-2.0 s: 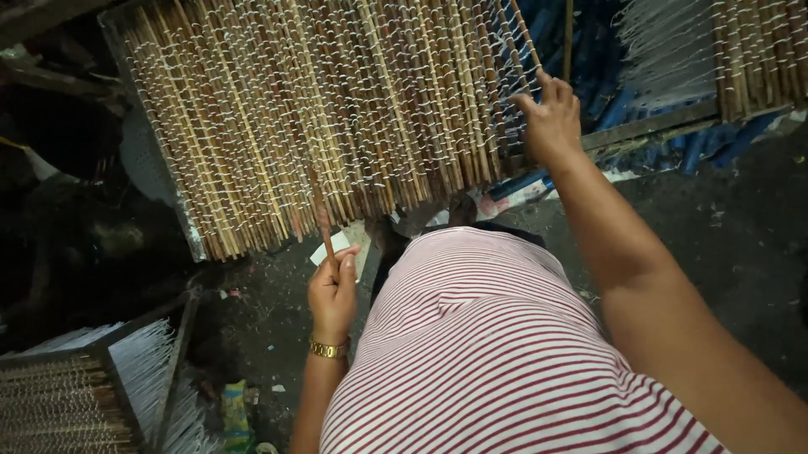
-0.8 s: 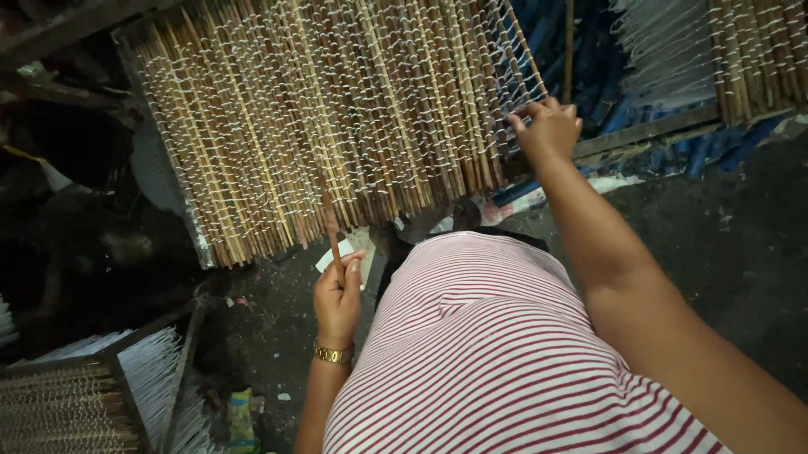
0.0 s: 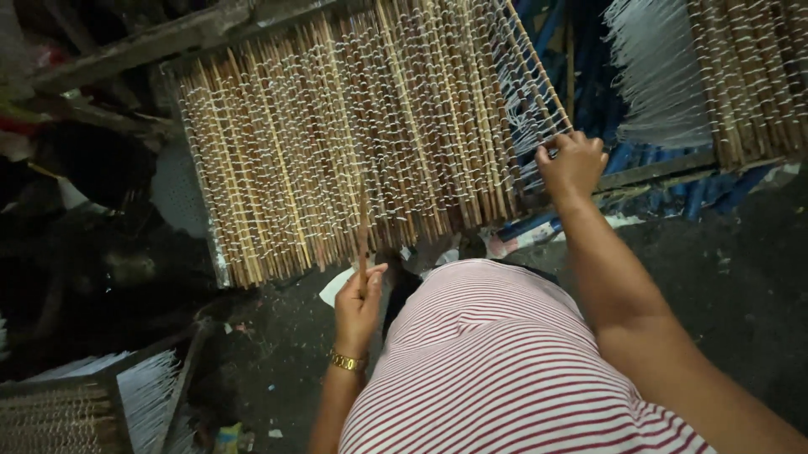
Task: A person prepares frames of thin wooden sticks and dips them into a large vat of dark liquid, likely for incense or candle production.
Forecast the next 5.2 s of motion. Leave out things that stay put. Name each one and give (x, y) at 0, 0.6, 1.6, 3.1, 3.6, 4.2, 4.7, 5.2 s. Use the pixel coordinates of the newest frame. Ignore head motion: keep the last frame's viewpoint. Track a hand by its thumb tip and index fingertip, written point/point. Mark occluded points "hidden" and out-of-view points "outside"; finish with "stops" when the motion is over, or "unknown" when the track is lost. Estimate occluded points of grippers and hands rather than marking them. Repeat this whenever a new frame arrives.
three wooden rods with hanging wicks: (528, 82) (671, 20) outside outside outside outside outside outside
long wax-stained wooden stick: (362, 240) (355, 221) (741, 408) outside outside outside outside outside
left hand: (376, 277)/(384, 269) (365, 257)/(379, 251) (722, 286)/(798, 301) outside outside outside outside outside
right hand: (539, 151)/(549, 150) (710, 85)/(724, 81) outside outside outside outside outside outside

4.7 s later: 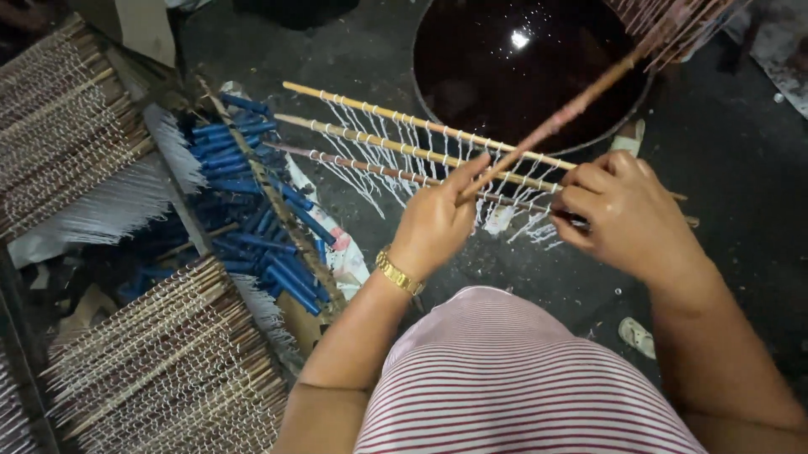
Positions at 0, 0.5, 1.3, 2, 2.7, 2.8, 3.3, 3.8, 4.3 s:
three wooden rods with hanging wicks: (470, 165) (472, 201) (490, 223) (496, 224) (498, 228) (497, 227) (501, 225) (506, 202) (504, 179)
long wax-stained wooden stick: (549, 126) (521, 126) (487, 142) (437, 119) (445, 118) (419, 110) (407, 112) (409, 93) (344, 105)
left hand: (464, 196)/(487, 157) (443, 204)/(481, 160) (409, 207)/(432, 176) (377, 193)/(395, 161) (385, 198)/(404, 165) (369, 190)/(385, 161) (358, 187)/(376, 155) (362, 189)/(373, 147) (340, 178)/(341, 163)
right hand: (557, 217)/(566, 208) (558, 251)/(564, 242) (582, 282)/(583, 269) (587, 288)/(589, 268) (589, 287)/(587, 271) (590, 287)/(587, 269) (587, 279)/(586, 267) (604, 253)/(606, 245) (605, 238)/(618, 239)

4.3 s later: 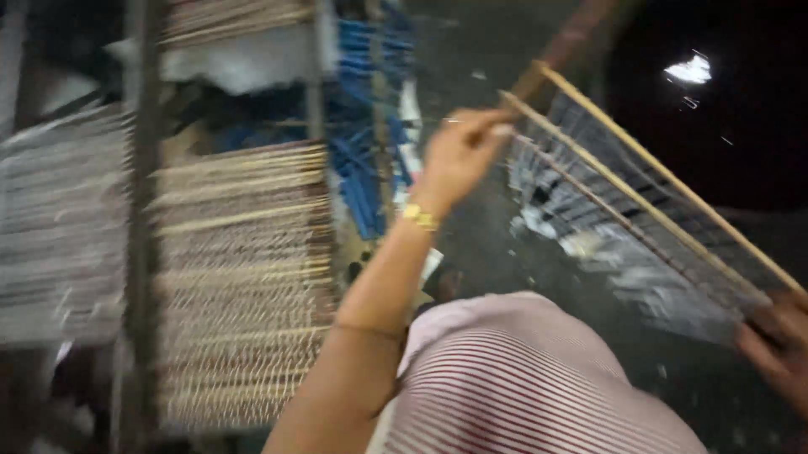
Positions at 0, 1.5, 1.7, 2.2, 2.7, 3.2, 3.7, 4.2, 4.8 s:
three wooden rods with hanging wicks: (650, 212) (694, 216) (689, 220) (688, 228) (700, 209) (740, 145) outside outside outside
long wax-stained wooden stick: (555, 57) (714, 196) (714, 173) (749, 183) outside (731, 387) (609, 298) (665, 198) (619, 203)
left hand: (505, 132)/(511, 117) (584, 211)/(633, 192) (593, 199)/(639, 173) (604, 201)/(656, 176) (643, 222)/(713, 190) (708, 280)/(769, 278) (578, 267)/(623, 273) (605, 200)/(621, 185) (609, 207)/(627, 196)
right hand: (735, 327)/(748, 336) (778, 328)/(796, 334) (773, 334)/(790, 337) (766, 341)/(784, 333) (773, 322)/(796, 326) (799, 288)/outside outside outside outside

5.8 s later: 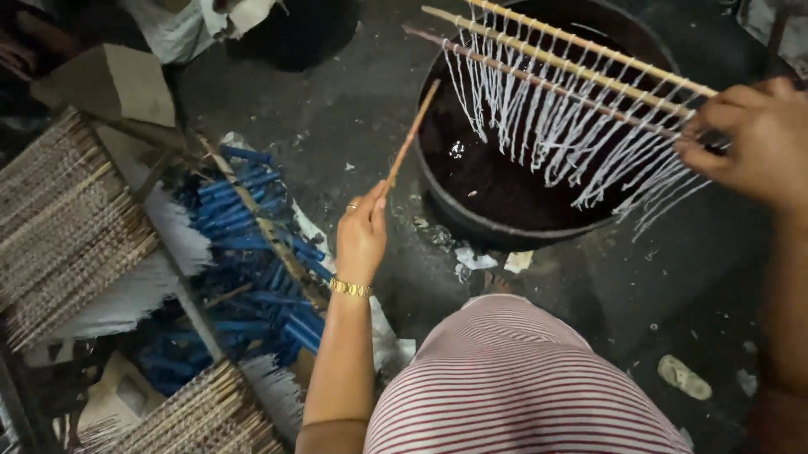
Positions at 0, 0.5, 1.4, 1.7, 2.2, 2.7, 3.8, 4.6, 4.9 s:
three wooden rods with hanging wicks: (587, 76) (627, 27) (487, 143) (500, 113) (523, 86) (514, 98) (521, 101) (530, 107) (531, 106)
long wax-stained wooden stick: (398, 164) (373, 223) (377, 295) (380, 296) (382, 298) stops
left hand: (380, 204)/(383, 183) (366, 249)/(366, 243) (372, 307)/(374, 310) (374, 306)/(376, 315) (373, 317)/(380, 313) (376, 319)/(380, 324) stops
right hand: (679, 139)/(691, 135) (695, 55)/(704, 45) (528, 205)/(535, 201) (548, 172)/(554, 169) (576, 140)/(581, 136) (564, 158)/(570, 154) (566, 163)/(573, 158) (572, 166)/(577, 164) (574, 167)/(578, 165)

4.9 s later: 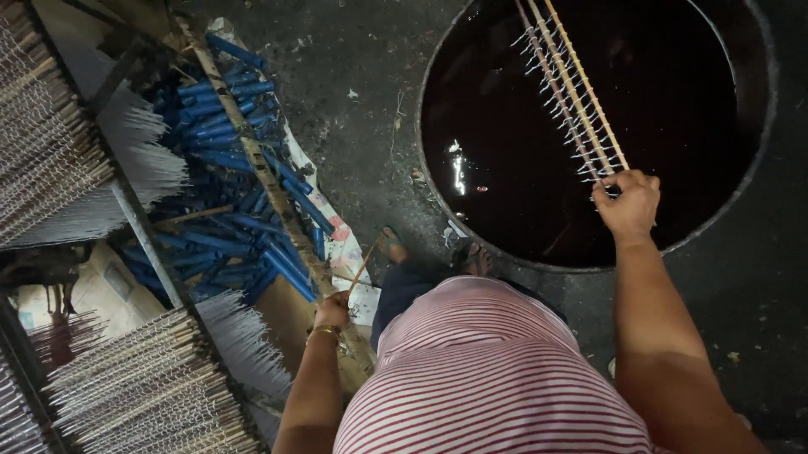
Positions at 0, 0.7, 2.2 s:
three wooden rods with hanging wicks: (573, 96) (576, 104) (699, 16)
long wax-stained wooden stick: (356, 279) (354, 280) (521, 168)
left hand: (343, 295)/(351, 295) (345, 295)/(350, 299) (474, 184)/(494, 162)
right hand: (598, 185)/(604, 184) (595, 185)/(602, 185) (768, 180)/(792, 173)

